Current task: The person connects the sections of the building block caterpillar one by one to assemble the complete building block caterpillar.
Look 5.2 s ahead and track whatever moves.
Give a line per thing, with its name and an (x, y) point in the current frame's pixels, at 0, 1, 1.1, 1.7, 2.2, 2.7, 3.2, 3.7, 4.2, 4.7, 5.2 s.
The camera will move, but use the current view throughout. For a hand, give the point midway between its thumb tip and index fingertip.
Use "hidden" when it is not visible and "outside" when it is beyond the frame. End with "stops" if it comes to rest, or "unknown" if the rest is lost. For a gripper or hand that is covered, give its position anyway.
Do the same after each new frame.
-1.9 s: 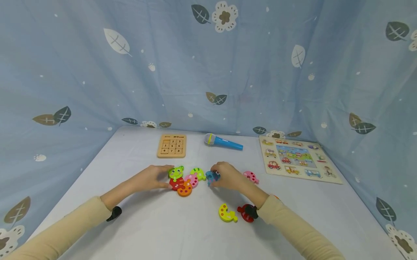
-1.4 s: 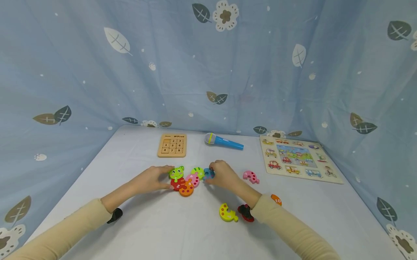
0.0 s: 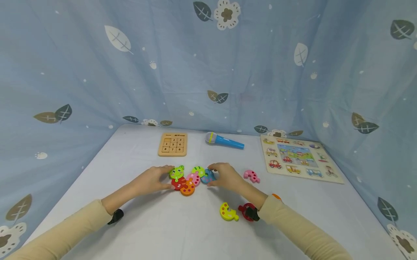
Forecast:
yellow caterpillar block: (228, 213) (228, 213) (228, 213) (228, 213) (228, 213) (228, 213) (227, 208) (226, 197) (226, 192) stops
right hand: (206, 178) (205, 180) (205, 179) (209, 180) (216, 187) (222, 209) (221, 213) (221, 202) (221, 195) (225, 190) (231, 193)

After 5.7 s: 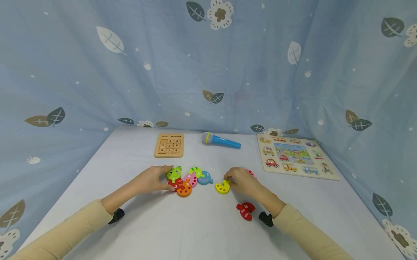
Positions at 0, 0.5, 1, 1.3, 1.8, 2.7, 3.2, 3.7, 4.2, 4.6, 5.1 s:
yellow caterpillar block: (223, 188) (222, 187) (221, 187) (219, 186) (216, 183) stops
right hand: (225, 183) (222, 188) (219, 189) (218, 188) (213, 185) (210, 184) (210, 184) (219, 187) (233, 201) (246, 209) (245, 211)

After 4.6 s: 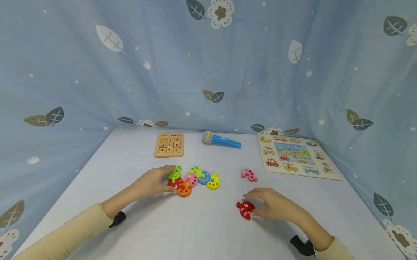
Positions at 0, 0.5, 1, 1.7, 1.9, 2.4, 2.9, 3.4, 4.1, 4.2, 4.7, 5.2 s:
red caterpillar block: (246, 209) (246, 210) (239, 201) (233, 185) (230, 182) (230, 181) (230, 182) (227, 180) (220, 171) (220, 171) (218, 173) (217, 175)
right hand: (246, 209) (245, 211) (240, 203) (233, 189) (231, 186) (231, 178) (228, 184) (226, 183) (220, 173) (219, 173) (217, 175) (217, 177)

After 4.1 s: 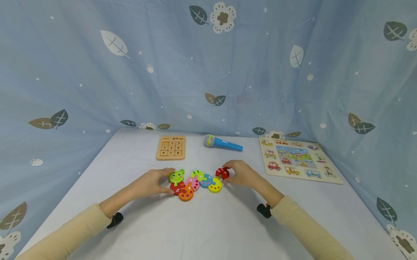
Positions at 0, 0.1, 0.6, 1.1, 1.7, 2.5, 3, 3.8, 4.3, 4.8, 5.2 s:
pink caterpillar block: (249, 177) (249, 177) (249, 177) (249, 177) (249, 177) (249, 177) (249, 177) (249, 177) (242, 177) (235, 174) (230, 171)
right hand: (222, 176) (221, 176) (219, 178) (218, 180) (219, 180) (239, 180) (253, 179) (248, 180) (241, 180) (234, 176) (229, 173)

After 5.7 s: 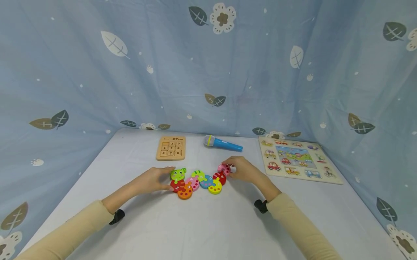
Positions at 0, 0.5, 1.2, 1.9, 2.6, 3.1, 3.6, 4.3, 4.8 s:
orange caterpillar tail block: (273, 205) (273, 205) (273, 205) (273, 205) (273, 205) (273, 205) (275, 204) (269, 201) (257, 192)
right hand: (223, 171) (222, 172) (222, 173) (230, 175) (248, 184) (267, 198) (274, 209) (268, 204) (256, 195)

